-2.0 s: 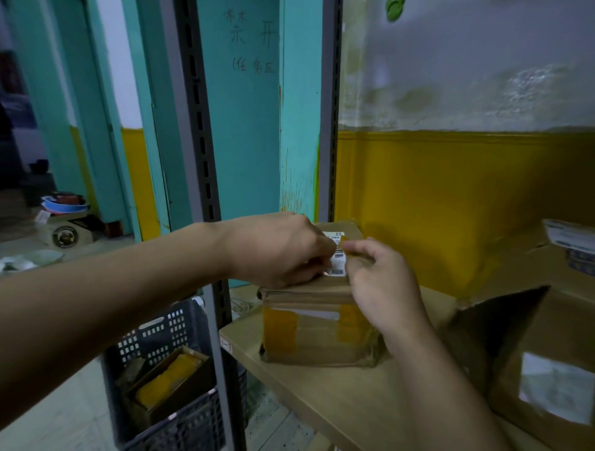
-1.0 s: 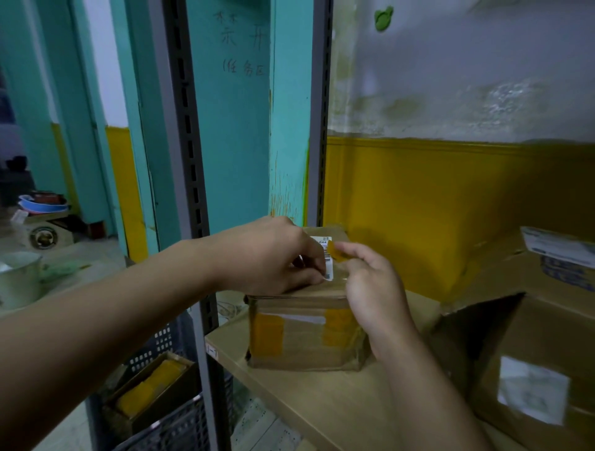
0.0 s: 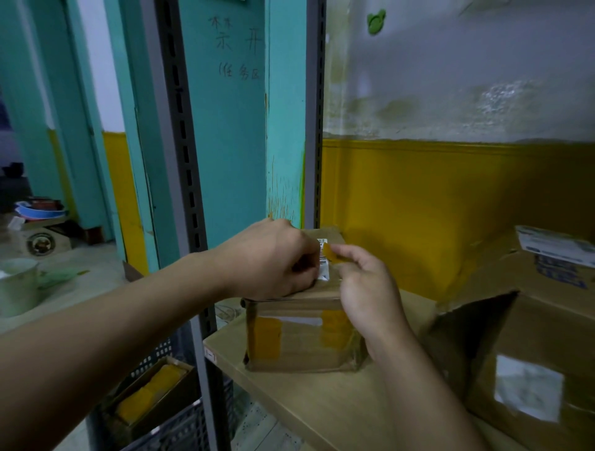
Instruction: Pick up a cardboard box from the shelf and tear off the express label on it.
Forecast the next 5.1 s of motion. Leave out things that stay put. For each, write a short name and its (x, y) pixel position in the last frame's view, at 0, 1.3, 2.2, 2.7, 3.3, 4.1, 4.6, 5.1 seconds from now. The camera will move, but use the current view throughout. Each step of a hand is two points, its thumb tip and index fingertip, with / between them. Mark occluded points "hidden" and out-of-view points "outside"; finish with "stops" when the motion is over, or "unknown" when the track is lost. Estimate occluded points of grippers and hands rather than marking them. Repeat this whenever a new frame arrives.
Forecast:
white express label: (322, 260) (300, 254) (296, 252) (299, 251) (304, 255) (305, 255) (305, 257) (313, 256)
left hand: (321, 265)/(309, 271) (288, 270)/(283, 262) (300, 275)/(273, 264) (301, 265)/(273, 260) (303, 273)/(283, 278) (302, 267)/(282, 277) (301, 260)/(281, 272) (309, 252)/(290, 263)
right hand: (342, 260)/(328, 238) (342, 257)/(326, 239) (306, 221)/(343, 221) (332, 244)/(332, 248) (328, 245)/(332, 253) (323, 246)/(329, 246) (322, 247)/(329, 248) (335, 249)/(339, 215)

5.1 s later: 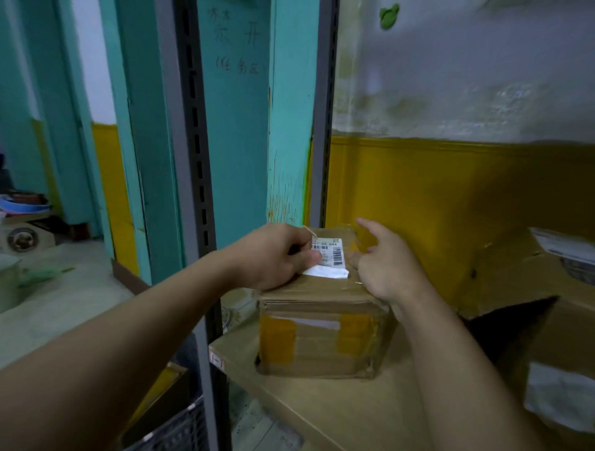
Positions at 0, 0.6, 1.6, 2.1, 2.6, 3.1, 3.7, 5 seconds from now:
white express label: (327, 257) (337, 252) (334, 254) (334, 252) (333, 254) (321, 244) (313, 249) (304, 253)
left hand: (323, 252)/(303, 264) (353, 281)/(322, 276) (343, 249)/(314, 268) (340, 239)/(317, 260) (337, 234)/(316, 256) (337, 240)/(318, 265) (318, 274)/(319, 268) (311, 268)/(300, 267)
right hand: (348, 249)/(351, 214) (356, 251)/(340, 244) (352, 249)/(338, 244) (351, 248)/(338, 243) (348, 257)/(320, 215) (312, 261)/(313, 251) (353, 249)/(334, 230) (320, 248)/(326, 239)

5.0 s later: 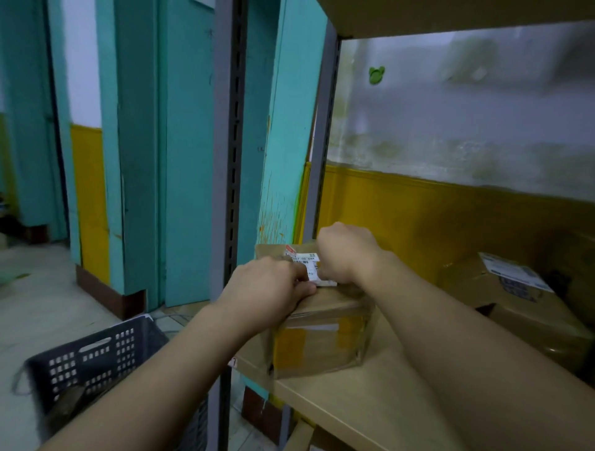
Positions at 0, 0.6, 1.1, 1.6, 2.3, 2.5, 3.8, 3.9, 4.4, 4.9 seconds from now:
left hand: (317, 281)/(305, 279) (318, 280)/(309, 278) (318, 280)/(309, 279) (311, 275)/(299, 273) (306, 263)/(299, 267) (300, 256)/(294, 260) (298, 244)/(287, 250) stops
right hand: (321, 264)/(327, 257) (333, 262)/(348, 273) (313, 261)/(341, 267) (340, 264)/(317, 262) (327, 264)/(329, 270) (329, 263)/(329, 270) (337, 260)/(330, 264) stops

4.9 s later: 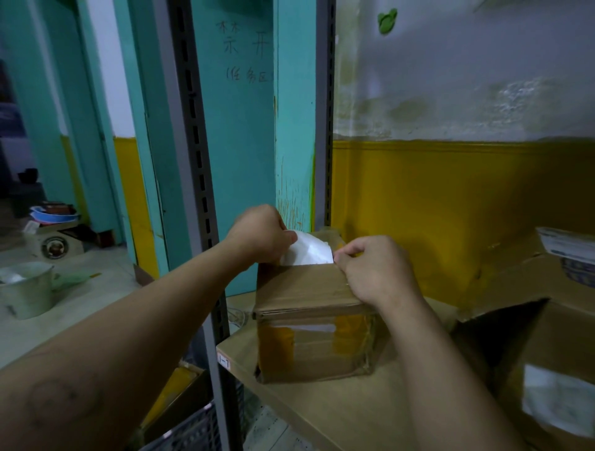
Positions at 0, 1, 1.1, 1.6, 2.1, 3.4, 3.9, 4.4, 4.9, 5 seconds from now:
left hand: (294, 231)/(284, 241) (314, 233)/(295, 236) (315, 254)/(296, 237) (332, 273)/(299, 248) (327, 257)/(307, 269) (306, 274)/(291, 251) (303, 251)/(300, 230) (299, 235)/(281, 239) (301, 227)/(291, 239) (301, 226)/(290, 239)
right hand: (341, 250)/(334, 253) (341, 252)/(336, 256) (338, 252)/(334, 255) (331, 255)/(328, 256) (327, 254)/(326, 258) (330, 254)/(327, 259) stops

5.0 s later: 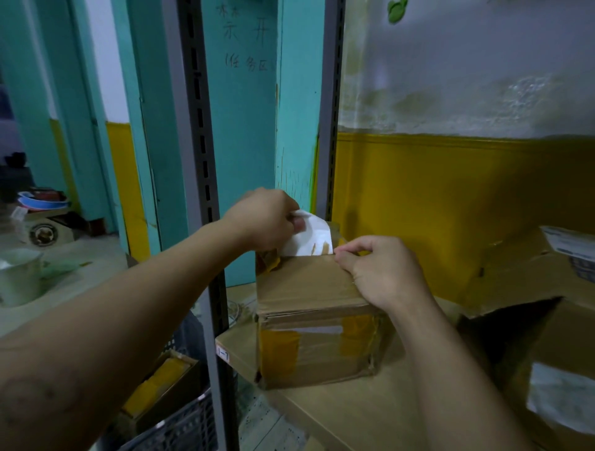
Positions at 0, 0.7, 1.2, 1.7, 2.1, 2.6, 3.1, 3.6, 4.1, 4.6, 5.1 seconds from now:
white express label: (308, 234) (307, 231) (306, 230) (305, 229) (303, 229) (303, 228) (303, 226) (303, 223) (305, 221) (314, 214) (324, 204)
left hand: (304, 217)/(293, 230) (307, 211)/(297, 222) (304, 208)/(291, 215) (301, 205)/(290, 209) (296, 208)/(283, 217) (291, 207)/(284, 218) (285, 205)/(275, 214) (280, 202)/(275, 214) (279, 207)/(281, 215) (295, 190)/(291, 203) (341, 224)/(328, 221)
right hand: (336, 247)/(335, 253) (340, 246)/(337, 247) (341, 246)/(336, 248) (343, 245)/(338, 245) (342, 246)/(337, 248) (342, 248)/(338, 245) (349, 254)/(342, 253) (352, 254)/(346, 250) (356, 258)/(348, 253) (364, 258)/(354, 254) (361, 260)/(351, 253)

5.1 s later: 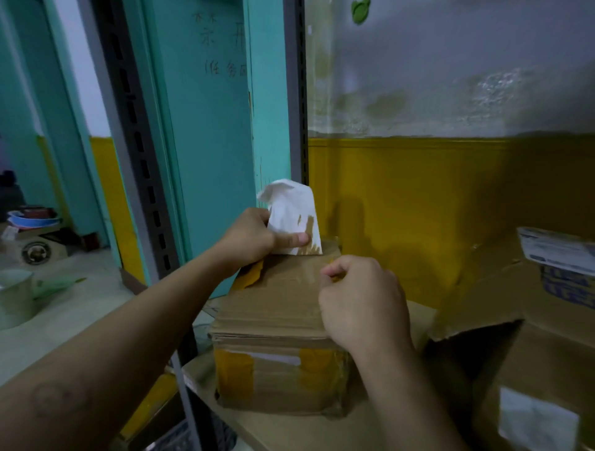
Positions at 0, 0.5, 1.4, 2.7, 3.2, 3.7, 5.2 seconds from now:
small cardboard box with yellow tape: (282, 328) (282, 331) (307, 340) (266, 361) (263, 368) (261, 368) (259, 355)
white express label: (293, 218) (283, 221) (294, 219) (298, 265) (302, 285) (301, 287) (299, 227)
left hand: (310, 238)/(299, 235) (296, 224)/(288, 237) (304, 225)/(298, 233) (295, 276)/(315, 264) (284, 296)/(305, 285) (284, 301)/(303, 294) (280, 198)/(273, 211)
right hand: (328, 277)/(318, 271) (329, 279)/(322, 265) (331, 245)/(326, 251) (332, 256)/(327, 265) (325, 259)/(322, 266) (324, 259)/(324, 273) (343, 268)/(336, 269)

